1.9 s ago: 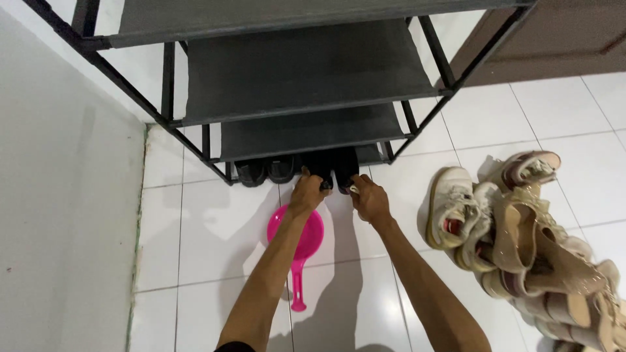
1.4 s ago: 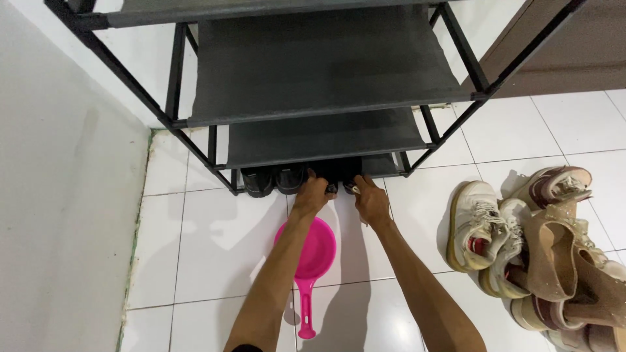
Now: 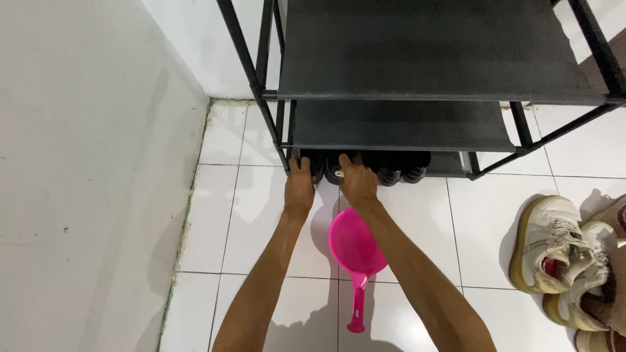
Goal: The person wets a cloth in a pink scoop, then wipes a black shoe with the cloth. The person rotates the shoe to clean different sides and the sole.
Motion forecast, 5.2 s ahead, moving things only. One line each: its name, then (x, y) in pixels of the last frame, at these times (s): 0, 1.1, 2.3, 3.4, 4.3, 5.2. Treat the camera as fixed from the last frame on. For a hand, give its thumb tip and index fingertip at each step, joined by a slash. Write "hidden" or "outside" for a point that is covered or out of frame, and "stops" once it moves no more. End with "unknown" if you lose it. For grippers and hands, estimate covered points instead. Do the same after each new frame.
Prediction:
black pointed heeled shoe: (388, 169) (377, 168) (372, 176) (368, 167) stops
black pointed heeled shoe: (414, 167) (415, 170) (395, 176) (390, 165) stops
cream cloth: (339, 174) (380, 176) (397, 187) (352, 227) hidden hidden
left hand: (308, 178)/(306, 162) (343, 185)/(340, 168) (369, 191)/(368, 172) (341, 226)/(343, 209) (389, 257)/(407, 238) (432, 276)/(434, 277)
right hand: (347, 178)/(343, 159) (373, 179)/(381, 166) (397, 193)/(403, 169) (353, 237)/(348, 236) (396, 251)/(395, 249) (433, 283)/(432, 274)

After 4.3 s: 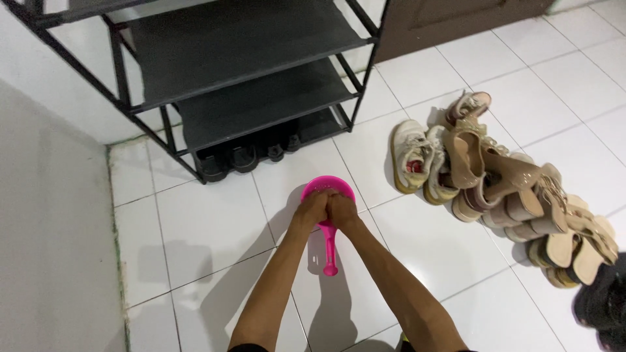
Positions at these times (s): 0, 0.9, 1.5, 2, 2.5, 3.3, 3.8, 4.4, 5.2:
left hand: (325, 216)/(333, 195) (362, 213)/(365, 214) (353, 217)/(359, 214) (354, 221)/(358, 209) (354, 217)/(359, 211) (352, 218)/(354, 206) (352, 210)/(355, 206) (349, 211)/(350, 213) (353, 199)/(361, 188)
right hand: (331, 210)/(330, 209) (367, 220)/(365, 214) (368, 215)/(364, 205) (362, 219)/(360, 205) (363, 212)/(362, 203) (358, 211)/(361, 208) (357, 209)/(359, 193) (357, 209)/(356, 207) (354, 213)/(357, 189)

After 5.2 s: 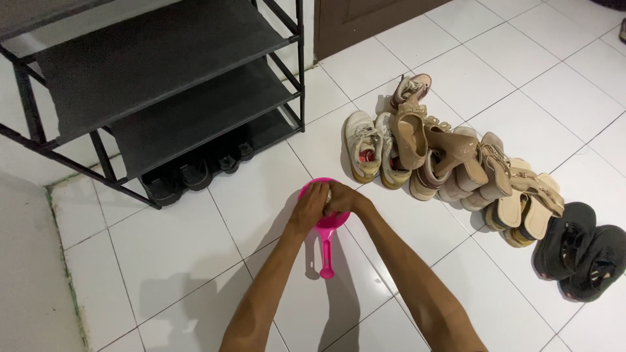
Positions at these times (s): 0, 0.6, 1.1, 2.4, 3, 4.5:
left hand: (321, 202)/(327, 190) (320, 202)/(323, 194) (324, 201)/(323, 200) stops
right hand: (326, 216)/(325, 191) (328, 207)/(328, 199) (328, 207)/(328, 201) (326, 207)/(330, 207) (328, 204)/(328, 199) (325, 200)/(332, 199)

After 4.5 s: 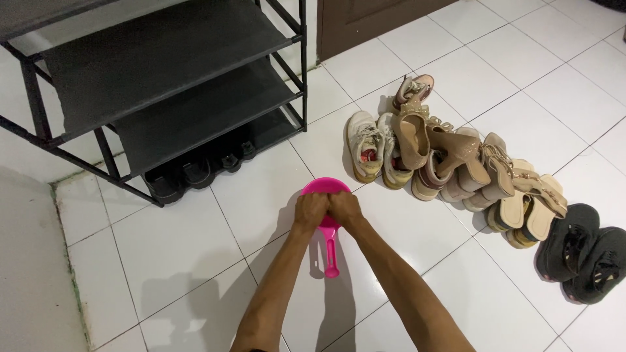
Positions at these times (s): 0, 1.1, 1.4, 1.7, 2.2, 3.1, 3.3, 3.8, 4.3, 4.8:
cream cloth: hidden (329, 193) (329, 204) (329, 201) (333, 197) hidden hidden hidden (324, 185) (321, 175)
left hand: (322, 201)/(321, 206) (318, 195)/(328, 187) (321, 194)/(329, 191) (321, 195)/(331, 183) (325, 191)/(337, 178) (324, 205)/(323, 205) (324, 208)/(322, 207) (322, 209)/(321, 208) (323, 192)/(322, 179) (324, 176)/(318, 172)
right hand: (326, 203)/(333, 202) (329, 192)/(331, 190) (327, 205)/(327, 196) (327, 209)/(323, 192) (331, 206)/(336, 204) (325, 202)/(332, 201) (325, 199)/(331, 199) (327, 198)/(329, 197) (323, 195)/(327, 178) (331, 173)/(328, 176)

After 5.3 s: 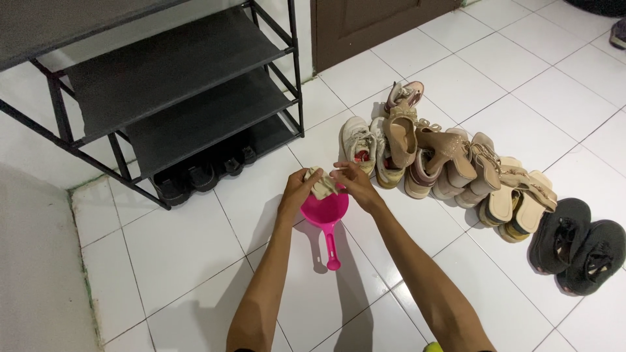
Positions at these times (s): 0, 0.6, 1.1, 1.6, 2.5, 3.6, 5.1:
cream cloth: (322, 183) (328, 185) (327, 190) (329, 183) (335, 172) (405, 157) (550, 302)
black canvas sneaker: (560, 236) (560, 236) (560, 236) (560, 236) (560, 236) (560, 236) (560, 251)
black canvas sneaker: (592, 257) (592, 257) (592, 257) (592, 257) (592, 257) (592, 257) (588, 279)
left hand: (323, 172)/(319, 178) (320, 167)/(319, 188) (317, 163)/(313, 188) (310, 167)/(320, 160) (323, 167)/(318, 164) (396, 154)/(400, 161) (516, 290)/(522, 281)
right hand: (332, 173)/(334, 165) (342, 181)/(333, 169) (339, 184)/(328, 174) (346, 175)/(340, 169) (355, 159)/(353, 160) (410, 167)/(409, 160) (543, 314)/(545, 303)

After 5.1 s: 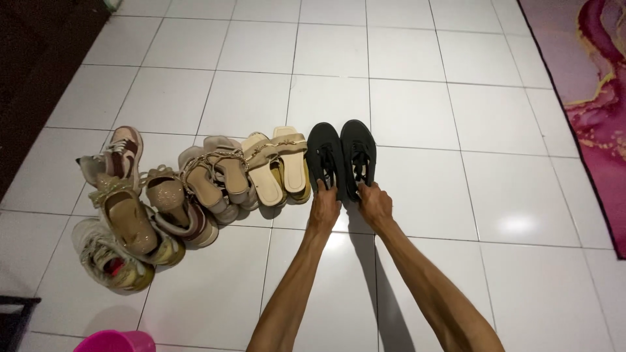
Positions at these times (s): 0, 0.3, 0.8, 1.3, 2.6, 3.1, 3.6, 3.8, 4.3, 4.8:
cream cloth: (360, 188) (320, 188) (153, 236) outside hidden outside outside outside outside outside
black canvas sneaker: (326, 159) (268, 160) outside outside outside hidden hidden hidden hidden hidden
black canvas sneaker: (359, 156) (313, 152) (93, 196) outside outside outside outside hidden hidden hidden
left hand: (338, 202)/(336, 191) (296, 207)/(293, 196) (123, 284)/(119, 274) outside outside outside outside unknown
right hand: (363, 200)/(359, 191) (326, 205)/(322, 193) (166, 257)/(162, 248) outside outside outside outside outside outside outside

